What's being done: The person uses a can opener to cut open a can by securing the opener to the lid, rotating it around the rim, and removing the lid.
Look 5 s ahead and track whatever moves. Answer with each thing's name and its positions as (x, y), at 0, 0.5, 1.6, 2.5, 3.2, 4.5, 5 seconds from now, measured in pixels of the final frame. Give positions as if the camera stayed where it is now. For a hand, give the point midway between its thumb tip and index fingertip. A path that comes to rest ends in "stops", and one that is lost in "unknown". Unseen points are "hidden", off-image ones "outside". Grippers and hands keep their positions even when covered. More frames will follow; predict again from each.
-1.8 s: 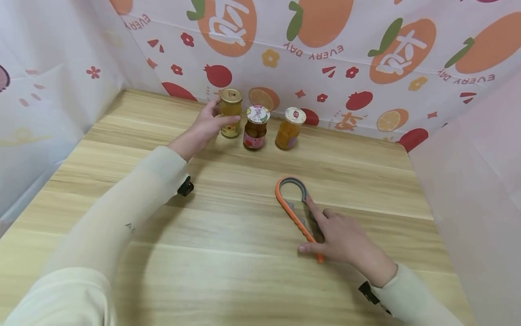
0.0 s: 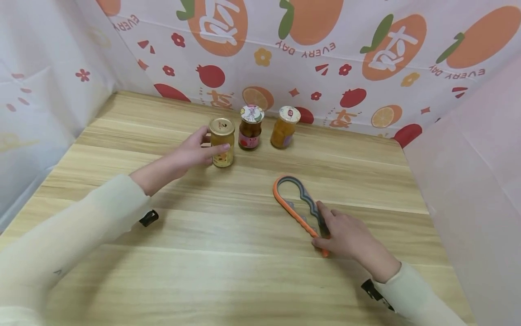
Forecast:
glass jar with yellow label: (222, 144) (238, 169) (264, 207) (268, 210) (269, 209) hidden hidden
gold metal lid with white underside: (221, 126) (240, 152) (269, 193) stops
orange and gray jar opener: (300, 209) (301, 209) (301, 207) (304, 183) (310, 171) (269, 193) (267, 195)
left hand: (210, 138) (226, 162) (259, 200) (267, 206) (269, 209) (275, 204) (276, 204)
right hand: (301, 222) (302, 220) (300, 218) (303, 194) (305, 195) (283, 200) (274, 198)

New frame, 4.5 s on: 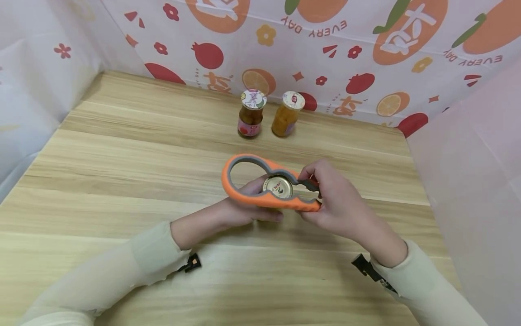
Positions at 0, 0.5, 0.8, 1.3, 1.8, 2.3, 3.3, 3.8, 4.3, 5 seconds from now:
gold metal lid with white underside: (278, 188) (277, 189) (278, 189) (278, 190) (279, 189) (279, 189) (280, 188) (298, 185) (318, 201) (320, 213)
orange and gray jar opener: (272, 186) (270, 187) (270, 186) (269, 189) (269, 193) (271, 197) (276, 201) (292, 198) (312, 214) (313, 225)
left hand: (279, 197) (279, 198) (280, 198) (277, 197) (274, 180) unknown
right hand: (287, 194) (278, 190) (279, 194) (281, 190) (276, 184) (272, 173) (259, 169) (276, 168) (300, 182) (301, 193)

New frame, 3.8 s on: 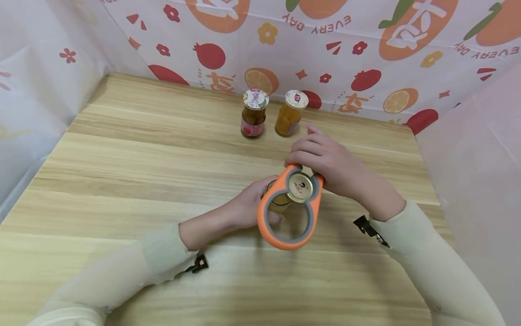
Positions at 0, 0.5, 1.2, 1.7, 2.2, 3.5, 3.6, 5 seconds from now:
glass jar with yellow label: (275, 197) (277, 198) (269, 196) (238, 171) (224, 163) (214, 155) stops
gold metal lid with white underside: (300, 187) (322, 203) (323, 216) (321, 215) (317, 216) (310, 214) (309, 214) (284, 224)
orange and gray jar opener: (295, 199) (315, 216) (316, 227) (312, 226) (308, 226) (300, 224) (299, 223) (289, 223)
left hand: (278, 200) (274, 207) (264, 204) (236, 177) (223, 167) unknown
right hand: (278, 170) (302, 183) (304, 195) (308, 196) (307, 197) (301, 193) (300, 194) (286, 196)

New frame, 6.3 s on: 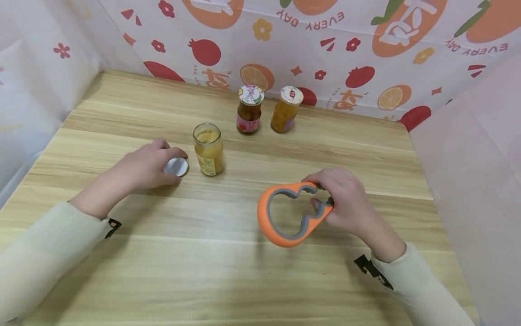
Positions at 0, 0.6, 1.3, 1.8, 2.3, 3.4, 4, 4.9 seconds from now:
orange and gray jar opener: (298, 210) (298, 210) (301, 216) (303, 214) (301, 212) (303, 213) (305, 212) (288, 196)
dark jar with pink label: (249, 113) (249, 113) (251, 115) (251, 115) (255, 128) (274, 173) (279, 197) (275, 193)
white lid with purple pattern: (252, 94) (252, 94) (252, 95) (254, 96) (258, 109) (280, 157) (282, 180) (279, 179)
left hand: (169, 170) (183, 111) (242, 90) (241, 97) (246, 111) (266, 162) (278, 188) (273, 196)
right hand: (296, 191) (301, 192) (305, 198) (307, 198) (305, 196) (307, 197) (309, 195) (296, 179)

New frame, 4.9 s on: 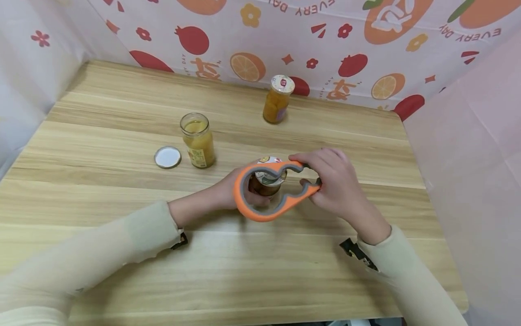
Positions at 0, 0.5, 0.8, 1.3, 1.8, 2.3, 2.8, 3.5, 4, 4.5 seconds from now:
orange and gray jar opener: (278, 187) (270, 181) (266, 183) (264, 184) (262, 182) (262, 182) (263, 180) (265, 178) stops
dark jar with pink label: (266, 184) (263, 187) (261, 189) (259, 192) (259, 192) (258, 192) (260, 189) hidden hidden hidden
white lid with purple pattern: (269, 169) (270, 175) (271, 178) (272, 179) (272, 179) (273, 179) (273, 178) (273, 181) (274, 181) (274, 176)
left hand: (263, 187) (275, 188) (268, 189) (267, 190) (263, 192) (265, 194) (267, 190) (277, 191) (272, 190) (272, 185)
right hand: (286, 169) (280, 165) (272, 165) (271, 166) (268, 163) (271, 162) (270, 170) (270, 185) (273, 186) (275, 180)

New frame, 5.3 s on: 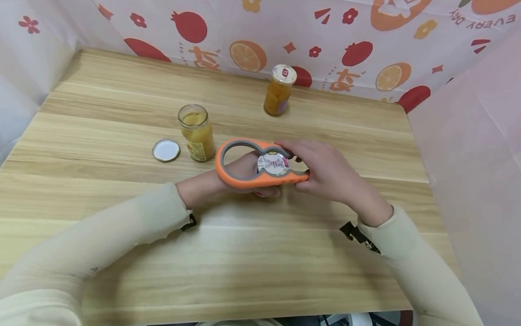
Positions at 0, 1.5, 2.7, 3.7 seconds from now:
orange and gray jar opener: (264, 166) (259, 154) (268, 141) (299, 187)
white lid with purple pattern: (273, 164) (267, 151) (278, 135) (308, 179)
left hand: (272, 176) (266, 167) (265, 162) (262, 152)
right hand: (273, 161) (261, 147) (265, 127) (294, 169)

